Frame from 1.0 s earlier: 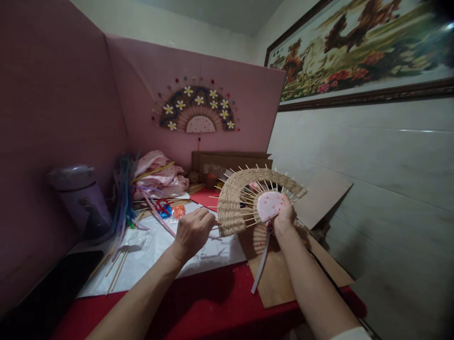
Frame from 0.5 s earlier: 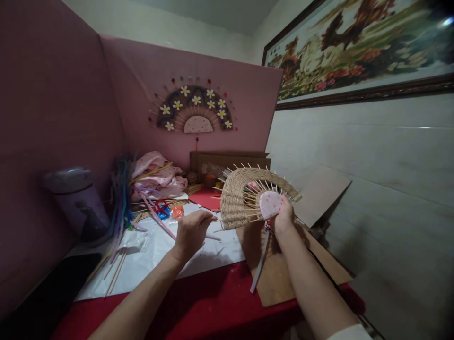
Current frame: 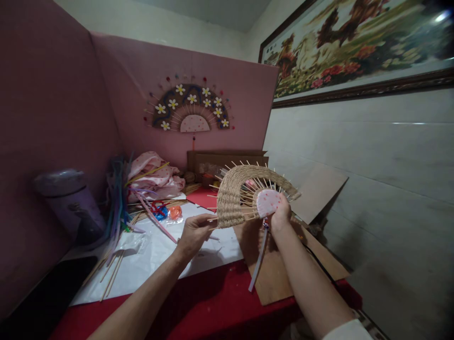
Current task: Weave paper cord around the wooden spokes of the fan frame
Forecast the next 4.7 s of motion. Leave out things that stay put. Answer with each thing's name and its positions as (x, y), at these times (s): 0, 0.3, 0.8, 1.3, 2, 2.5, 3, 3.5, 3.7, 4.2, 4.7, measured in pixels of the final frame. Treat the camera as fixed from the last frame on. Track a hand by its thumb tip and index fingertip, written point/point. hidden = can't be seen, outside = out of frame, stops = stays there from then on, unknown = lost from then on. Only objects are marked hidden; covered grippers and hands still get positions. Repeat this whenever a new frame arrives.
woven paper-cord fan with wooden spokes and pink hub: (258, 192) (260, 189) (261, 189) (262, 186) (260, 180) (260, 180) (259, 181) (257, 182) (256, 183) (252, 185) (247, 189)
left hand: (219, 223)/(220, 220) (221, 221)/(222, 222) (220, 221)/(222, 218) (218, 217)/(221, 221) (213, 215)/(214, 213) (203, 207)/(211, 211) (210, 215)/(213, 210) (211, 216)/(212, 216) (213, 216)/(212, 217) (211, 215)/(211, 215) (203, 212)/(204, 215)
right hand: (281, 193)/(273, 193) (285, 193)/(277, 193) (286, 193)/(279, 194) (292, 193)/(277, 192) (264, 189)/(265, 186) (264, 189)/(266, 187) (264, 189)/(264, 187) (262, 190)/(262, 188) (262, 190)/(262, 187) (258, 191)/(259, 188) (253, 192)/(254, 189)

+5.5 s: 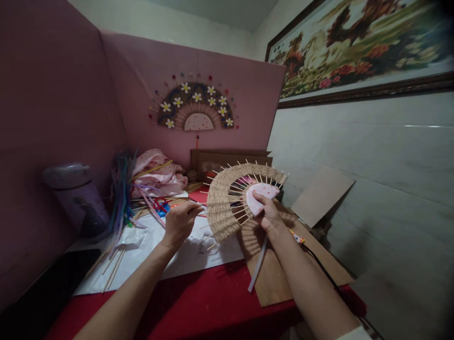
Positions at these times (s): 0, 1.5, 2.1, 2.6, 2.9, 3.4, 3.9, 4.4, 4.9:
woven paper-cord fan with wooden spokes and pink hub: (246, 192) (242, 194) (241, 194) (244, 194) (244, 194) (242, 195) (240, 196) stops

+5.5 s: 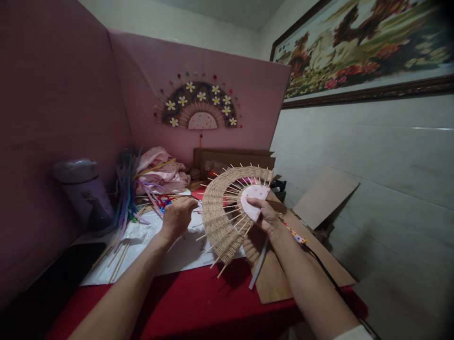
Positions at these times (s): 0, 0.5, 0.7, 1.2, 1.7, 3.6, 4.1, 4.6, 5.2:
woven paper-cord fan with wooden spokes and pink hub: (236, 201) (236, 201) (236, 201) (236, 202) (245, 190) (245, 182) (207, 218) (205, 222) (195, 222)
left hand: (196, 205)/(197, 205) (202, 206)/(201, 210) (203, 208)/(203, 212) (211, 213)/(211, 213) (212, 212)/(212, 216) (215, 204)/(220, 211) (184, 190)/(185, 193) (187, 192)/(187, 196) (184, 193)/(183, 194)
right hand: (247, 199)/(248, 194) (249, 197)/(249, 191) (250, 196)/(250, 192) (250, 197)/(251, 193) (258, 192)/(253, 190) (229, 198)/(218, 207) unknown

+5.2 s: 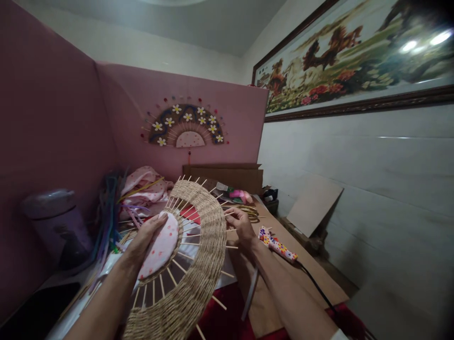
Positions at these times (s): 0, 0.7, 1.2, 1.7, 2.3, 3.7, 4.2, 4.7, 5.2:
woven paper-cord fan with wooden spokes and pink hub: (183, 249) (189, 255) (188, 257) (188, 256) (186, 256) (185, 251) (181, 248) stops
left hand: (171, 218)/(170, 219) (181, 224)/(180, 224) (181, 223)/(181, 220) (180, 222)/(180, 222) (178, 221)/(175, 223) (174, 219)/(172, 220) (168, 218)/(165, 218) (166, 217)/(164, 217) (161, 217)/(163, 218)
right hand: (224, 215)/(224, 216) (230, 210)/(229, 209) (230, 214)/(226, 210) (232, 215)/(229, 213) (233, 210)/(232, 216) (228, 220)/(228, 218) (224, 219)/(223, 220) (222, 219)/(221, 219) (227, 218)/(225, 220)

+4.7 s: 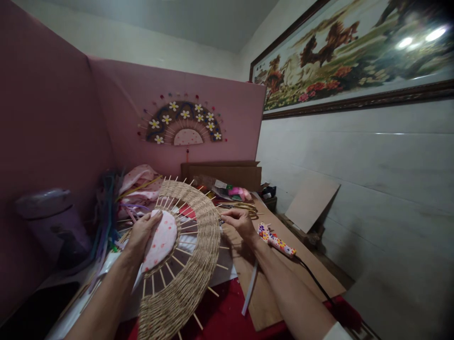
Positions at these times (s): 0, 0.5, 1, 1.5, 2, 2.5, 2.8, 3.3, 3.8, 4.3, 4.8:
woven paper-cord fan with wooden spokes and pink hub: (182, 245) (180, 243) (182, 243) (181, 240) (179, 234) (177, 231) (178, 231) (176, 231) (172, 227) stops
left hand: (165, 215)/(163, 215) (160, 215)/(162, 216) (161, 216)/(163, 217) (158, 215)/(159, 215) (155, 213)/(153, 214) (151, 214)/(150, 214) (151, 214)/(150, 214) (151, 215)/(150, 215) (146, 215)/(145, 216) (145, 215)/(142, 216) (143, 214)/(141, 217)
right hand: (222, 216)/(220, 216) (226, 215)/(224, 217) (222, 222)/(220, 221) (220, 222)/(218, 222) (219, 220)/(218, 223) (219, 222)/(217, 222) (218, 228)/(215, 225) (216, 227)/(213, 227) (214, 228)/(213, 230) (215, 227)/(213, 228) (213, 230)/(211, 232)

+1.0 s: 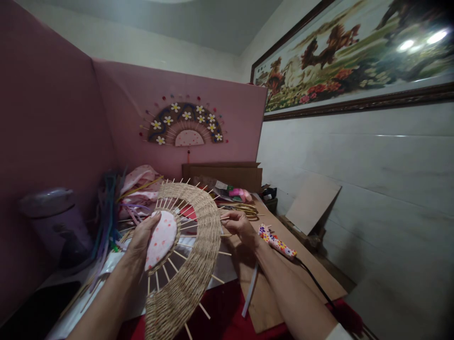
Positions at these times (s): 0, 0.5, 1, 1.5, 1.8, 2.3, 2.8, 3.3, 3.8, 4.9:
woven paper-cord fan with wooden spokes and pink hub: (182, 244) (182, 241) (180, 235) (177, 232) (179, 232) (177, 231) (173, 228) (173, 227) (172, 225) (173, 217)
left hand: (162, 217)/(164, 218) (159, 216)/(160, 216) (156, 214)/(154, 214) (152, 214)/(151, 214) (152, 215)/(151, 214) (152, 216)/(151, 215) (147, 215)/(146, 216) (146, 215)/(143, 216) (144, 215)/(142, 217) (160, 214)/(161, 210)
right hand: (223, 223)/(221, 222) (220, 222)/(218, 223) (220, 221)/(219, 224) (220, 222)/(218, 223) (218, 229)/(215, 226) (216, 228)/(213, 228) (215, 228)/(214, 231) (215, 228)/(214, 229) (214, 231)/(211, 233) (217, 227)/(212, 226)

